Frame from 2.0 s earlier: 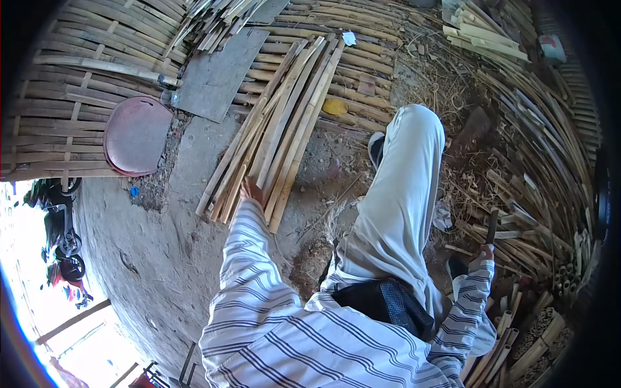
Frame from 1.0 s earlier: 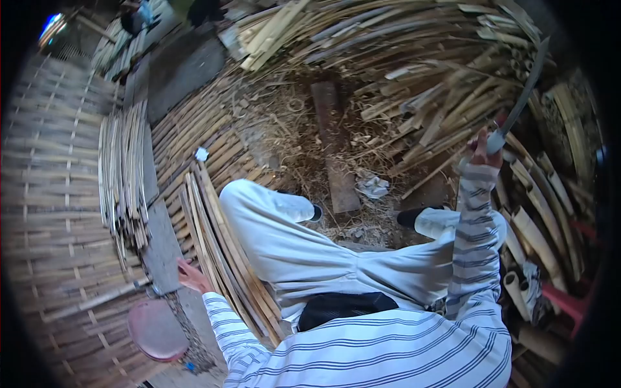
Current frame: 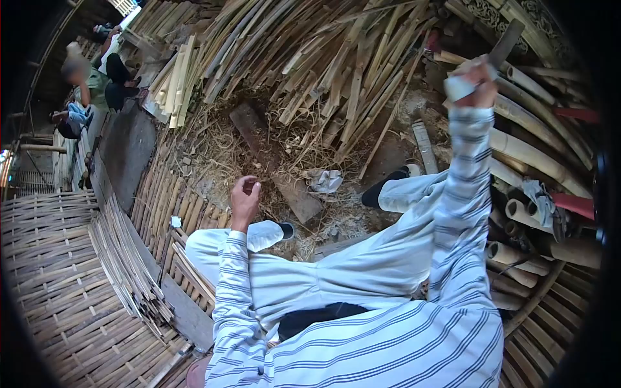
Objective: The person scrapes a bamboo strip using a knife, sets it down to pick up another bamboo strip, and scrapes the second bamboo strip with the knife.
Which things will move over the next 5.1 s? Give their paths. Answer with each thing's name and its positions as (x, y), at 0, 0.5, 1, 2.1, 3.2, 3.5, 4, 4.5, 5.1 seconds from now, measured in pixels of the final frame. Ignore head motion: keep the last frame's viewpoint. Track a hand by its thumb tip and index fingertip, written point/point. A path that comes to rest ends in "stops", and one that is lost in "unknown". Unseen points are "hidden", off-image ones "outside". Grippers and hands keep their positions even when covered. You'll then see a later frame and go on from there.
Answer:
knife with white handle: (488, 66) (462, 54) (457, 74) (455, 61) (452, 59) (453, 62) (445, 69) (433, 75) (439, 83)
long split bamboo strip: hidden (342, 51) (342, 51) (342, 51) (354, 43) (351, 58) (317, 89) (297, 86) (282, 30)
left hand: (257, 184)/(255, 180) (321, 135)/(318, 131) (342, 113)/(335, 112) (329, 88)/(323, 84) (323, 115)/(322, 115) (318, 140)/(319, 138) (275, 179)/(274, 172) (230, 181)/(231, 165) (27, 183)/(39, 175)
right hand: (484, 57)/(480, 65) (445, 53)/(442, 58) (444, 68)/(445, 77) (443, 58)/(444, 69) (439, 56)/(438, 67) (440, 60)/(440, 69) (430, 66)/(432, 73) (420, 73)/(423, 78) (426, 79)/(428, 85)

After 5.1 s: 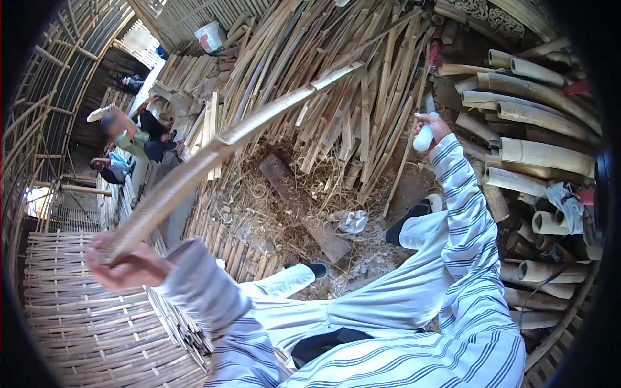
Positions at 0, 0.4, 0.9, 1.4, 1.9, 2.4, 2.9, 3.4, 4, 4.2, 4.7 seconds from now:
knife with white handle: (430, 113) (424, 118) (406, 122) (409, 102) (362, 138) (280, 224) (263, 223) (257, 230) (295, 232) (280, 226) (284, 223)
long split bamboo strip: (243, 129) (194, 208) (179, 238) (179, 221) (178, 220) (176, 214) (177, 226) stops
right hand: (415, 112)/(419, 117) (411, 115)/(415, 123) (394, 123)/(399, 127) (384, 125)/(393, 128) (364, 151)/(371, 158) (289, 231)/(300, 238) (278, 236)/(290, 240) (274, 244)/(286, 246) (298, 243)/(310, 247) (282, 247)/(297, 247) (298, 250)/(304, 245)

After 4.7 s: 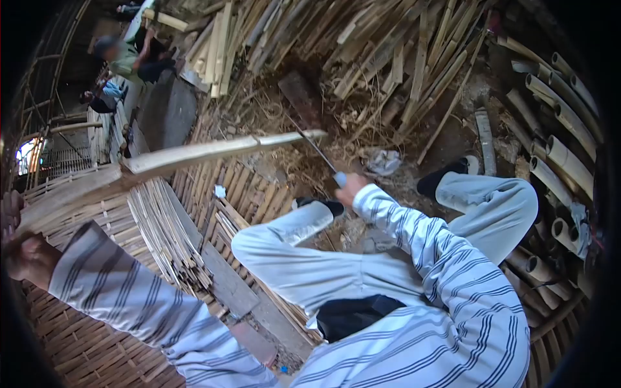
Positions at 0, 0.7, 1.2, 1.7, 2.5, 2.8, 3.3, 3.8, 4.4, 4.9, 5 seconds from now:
knife with white handle: (322, 156) (297, 164) (298, 162) (300, 162) (336, 161) (296, 159) (291, 159) (292, 161) (290, 157) (336, 160) (330, 157)
right hand: (338, 192)/(344, 187) (319, 197)/(325, 192) (321, 199)/(325, 191) (325, 197)/(327, 187) (355, 190)/(361, 185) (324, 198)/(325, 188) (323, 197)/(324, 190) (326, 199)/(328, 190) (318, 192)/(324, 185) (343, 189)/(348, 182) (343, 185)/(349, 177)

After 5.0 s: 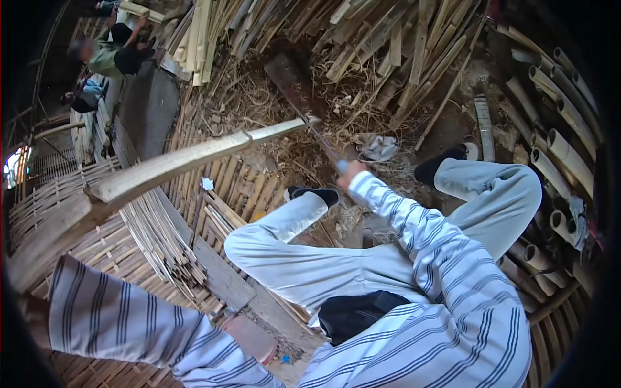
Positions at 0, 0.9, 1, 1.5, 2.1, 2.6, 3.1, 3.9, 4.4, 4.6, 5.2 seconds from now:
knife with white handle: (325, 145) (322, 141) (323, 141) (283, 152) (270, 146) (289, 148) (291, 140) (318, 155) (306, 147) (276, 149) (309, 152)
long split bamboo strip: (157, 169) (155, 166) (159, 169) (159, 173) (155, 155) (164, 143) (163, 143) (156, 153) (153, 159) (157, 167) (156, 171)
right hand: (341, 176)/(346, 167) (334, 176)/(342, 170) (334, 175)/(343, 170) (307, 193)/(315, 184) (301, 190)/(307, 184) (311, 181)/(317, 178) (315, 177)/(317, 172) (331, 184)/(332, 177) (316, 179)/(323, 175) (300, 185)/(303, 180) (327, 182)/(331, 176)

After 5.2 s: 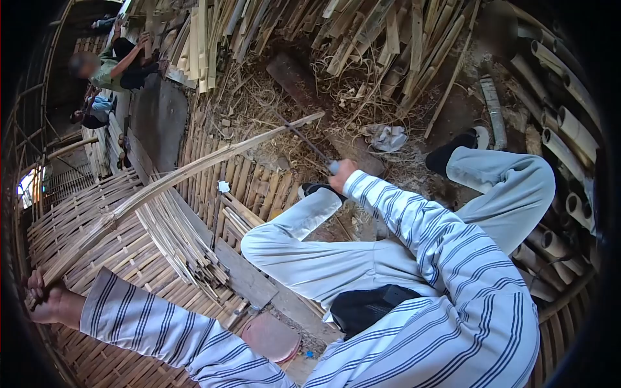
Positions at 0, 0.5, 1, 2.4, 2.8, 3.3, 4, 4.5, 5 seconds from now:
knife with white handle: (315, 149) (316, 140) (318, 154) (342, 152) (314, 131) (278, 135) (313, 147) (328, 144) (345, 147)
long split bamboo strip: (167, 181) (164, 187) (166, 191) (166, 188) (174, 203) (162, 193) (179, 209) stops
right hand: (335, 178)/(339, 172) (330, 173)/(337, 169) (336, 182)/(337, 177) (350, 182)/(358, 178) (327, 167)/(339, 166) (298, 160)/(313, 163) (326, 173)/(340, 176) (335, 164)/(345, 172) (347, 161)/(356, 171)

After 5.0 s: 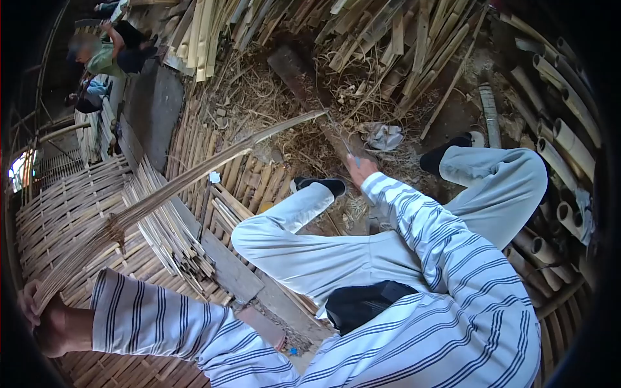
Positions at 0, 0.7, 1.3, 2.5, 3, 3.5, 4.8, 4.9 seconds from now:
knife with white handle: (343, 142) (346, 143) (308, 125) (300, 140) (289, 144) (295, 139) (302, 135) (301, 136)
long split bamboo strip: (173, 188) (167, 189) (165, 162) (160, 158) (164, 155) (168, 153) (166, 168) (164, 169)
right hand: (345, 155)/(352, 166) (351, 158)/(361, 167) (322, 154)/(331, 159) (318, 167)/(329, 170) (307, 171)/(321, 175) (309, 159)/(318, 169) (316, 154)/(328, 159) (319, 157)/(331, 164)

